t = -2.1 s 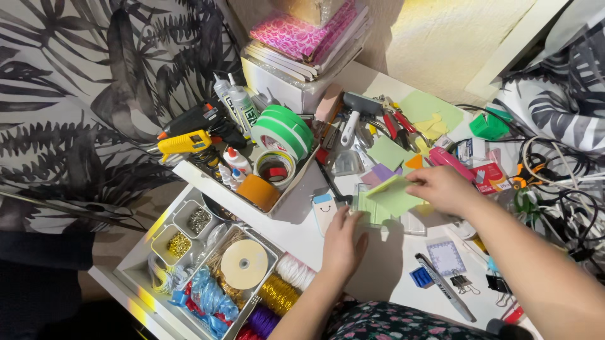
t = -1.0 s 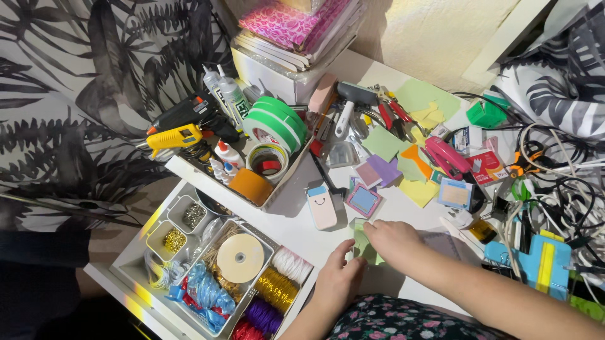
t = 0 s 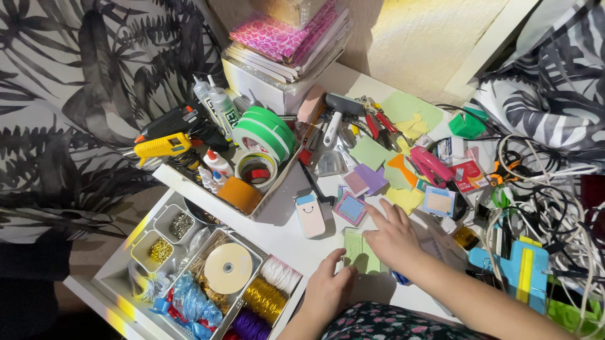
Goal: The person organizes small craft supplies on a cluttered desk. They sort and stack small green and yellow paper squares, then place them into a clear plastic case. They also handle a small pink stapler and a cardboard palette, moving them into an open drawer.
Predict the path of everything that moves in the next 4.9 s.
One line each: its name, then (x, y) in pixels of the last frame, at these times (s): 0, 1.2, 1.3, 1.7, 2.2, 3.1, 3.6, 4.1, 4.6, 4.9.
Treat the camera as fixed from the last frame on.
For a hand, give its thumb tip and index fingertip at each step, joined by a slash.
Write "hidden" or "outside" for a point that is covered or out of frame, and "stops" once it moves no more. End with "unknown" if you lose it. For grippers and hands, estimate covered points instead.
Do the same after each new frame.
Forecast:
clear plastic case: (363, 251) (359, 263) stops
stack of green and yellow paper squares: (396, 176) (410, 161) (423, 165) (488, 256) outside outside outside (450, 334) (437, 318) (441, 318)
green paper square with writing: hidden hidden hidden hidden hidden hidden hidden (412, 300) (437, 258) (423, 262)
left hand: (354, 282)/(353, 274) (353, 298)/(348, 293) (353, 302)/(352, 295) (401, 270)/(381, 241) (365, 266)/(416, 251) (381, 286)/(402, 281) (362, 280)/(376, 264) (382, 278)/(393, 291) (373, 284)/(372, 277) (372, 284)/(364, 269)
right hand: (371, 244)/(372, 249) (409, 176)/(412, 183) (424, 173)/(425, 183) (438, 250)/(437, 237) (415, 334)/(408, 273) (403, 307)/(400, 261) (397, 302)/(393, 275) (412, 282)/(408, 266) (454, 246)/(445, 236) (432, 256)/(440, 253)

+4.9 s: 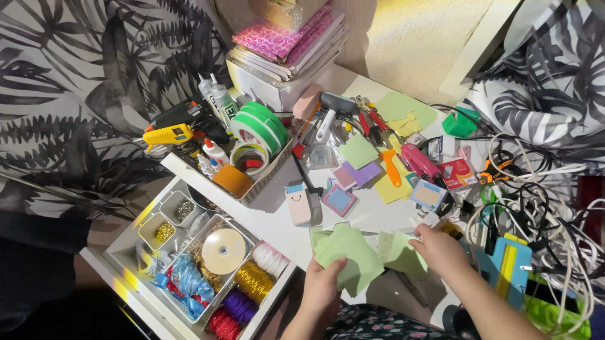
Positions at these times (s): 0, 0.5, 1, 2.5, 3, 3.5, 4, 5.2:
stack of green and yellow paper squares: (350, 257) (374, 279) (367, 273) (326, 276) (314, 252) (297, 254) (321, 223) (318, 235)
green paper square with writing: (405, 253) (401, 249) (396, 243) stops
light green paper squares: (358, 151) (358, 151) (358, 151) (358, 151) (358, 151) (355, 148) (316, 207) hidden
yellow paper square: (391, 189) (391, 189) (391, 189) (391, 189) (391, 189) (391, 189) (391, 189) (403, 183)
left hand: (344, 264)/(340, 251) (350, 283)/(372, 276) (368, 281)/(382, 268) (329, 273)/(344, 267) (295, 241)/(318, 226) (278, 242)/(300, 228) (315, 217)/(320, 206) (300, 220)/(320, 214)
right hand: (412, 246)/(421, 245) (378, 272)/(378, 265) (368, 316)/(356, 257) (331, 318)/(310, 257) (358, 199)/(356, 184) (361, 166)/(356, 161) (322, 252)/(320, 234) (411, 197)/(415, 193)

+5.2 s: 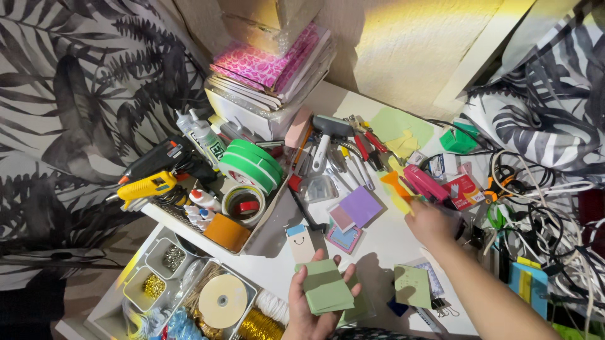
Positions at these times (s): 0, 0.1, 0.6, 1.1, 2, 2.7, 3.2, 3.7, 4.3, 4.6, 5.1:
yellow paper square: (402, 203) (401, 205) (329, 291) (323, 291) (329, 294) (332, 294) (336, 295) (333, 298) stops
pink stapler: (425, 183) (425, 183) (425, 183) (417, 181) (473, 200) stops
orange plastic scraper: (397, 185) (397, 185) (397, 185) (397, 185) (394, 187) (385, 211) (361, 241) stops
bunch of yellow paper squares: hidden hidden hidden hidden hidden (413, 207) (392, 237) (394, 236) (386, 222) (406, 213) (401, 225)
left hand: (305, 272)/(324, 259) (308, 272)/(327, 257) (309, 274)/(326, 259) (304, 274)/(320, 264) (311, 276)/(327, 265) (313, 277)/(330, 266) (318, 277)/(335, 268) (303, 275)/(333, 262) stops
right hand: (412, 220)/(416, 214) (413, 217)/(414, 216) (363, 280)/(351, 254) (425, 196)/(427, 177) (395, 205)/(408, 200) (384, 228)/(389, 218) (395, 239)/(403, 212) (401, 242)/(405, 232) (392, 232)/(401, 210) (414, 221)/(413, 210) (411, 236)/(425, 203)

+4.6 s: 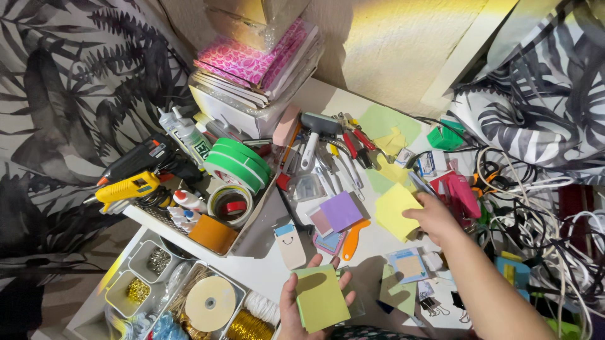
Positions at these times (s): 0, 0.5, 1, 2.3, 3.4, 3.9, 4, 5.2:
stack of green and yellow paper squares: (321, 297) (322, 298) (323, 296) (346, 318) (331, 298) (324, 296) (326, 295) (339, 306)
bunch of yellow paper squares: (397, 211) (392, 223) (393, 226) (350, 324) (333, 299) (327, 298) (328, 296) hidden
yellow paper square: hidden hidden hidden (396, 234) (385, 227) (379, 233) (381, 235) (342, 314)
left hand: (296, 277)/(321, 264) (297, 279)/(322, 264) (301, 279)/(322, 261) (331, 306)/(360, 292) (313, 282)/(330, 265) (308, 285)/(322, 263) (311, 284)/(321, 261) (336, 295)/(356, 283)
right hand: (405, 219)/(404, 208) (402, 234)/(415, 200) (403, 232)/(411, 218) outside/(332, 300) (393, 247)/(401, 206) (386, 246)/(387, 235) (385, 245)/(385, 229) outside/(328, 283)

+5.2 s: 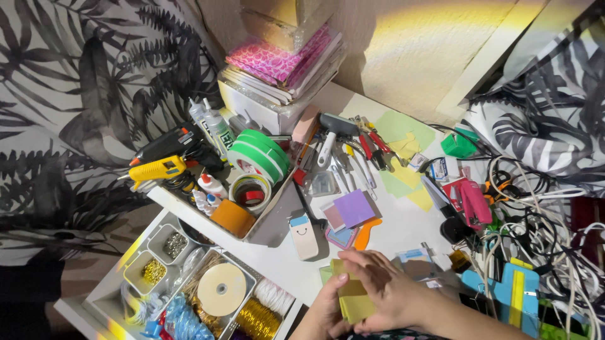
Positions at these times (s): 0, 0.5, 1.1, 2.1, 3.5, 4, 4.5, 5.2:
stack of green and yellow paper squares: (352, 292) (342, 291) (333, 286) (329, 304) (357, 316) (361, 317) (358, 327) (357, 313)
yellow paper square: (355, 297) (345, 290) (337, 283) hidden hidden hidden hidden hidden
green and yellow paper sheets: (402, 179) (402, 179) (398, 171) (340, 288) (359, 317) (363, 317) (361, 334) (359, 314)
left hand: (350, 280)/(368, 273) (321, 274)/(342, 263) (314, 279)/(332, 264) (291, 297)/(329, 248) (325, 282)/(375, 292) (336, 302)/(372, 305) (329, 280)/(384, 292) (329, 289)/(375, 292)
right hand: (357, 335)/(343, 267) (401, 217)/(407, 199) (420, 192)/(403, 173) (350, 324)/(343, 312) outside/(349, 295) outside/(361, 279) outside/(353, 311) outside/(359, 274)

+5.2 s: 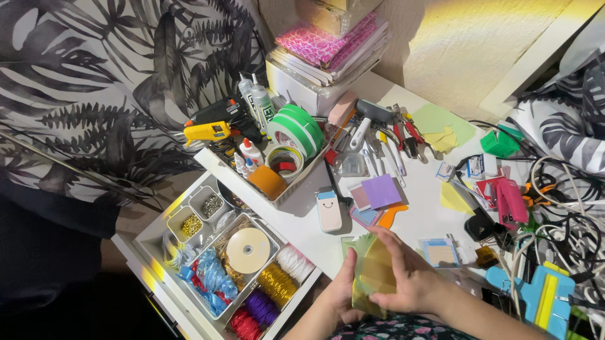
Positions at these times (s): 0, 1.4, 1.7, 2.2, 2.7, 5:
stack of green and yellow paper squares: (374, 278) (372, 278) (374, 286) (373, 278) (360, 264) hidden
green and yellow paper sheets: (376, 276) (374, 278) (377, 286) (374, 279) (361, 265) hidden
left hand: (349, 254)/(394, 265) (361, 274)/(389, 260) (359, 282)/(393, 272) (361, 264)/(380, 248) (334, 254)/(367, 240) unknown
right hand: (373, 303)/(381, 237) (379, 338)/(380, 258) (374, 325)/(376, 265) (384, 299)/(381, 232) (446, 209)/(455, 193) (443, 153)/(428, 129)

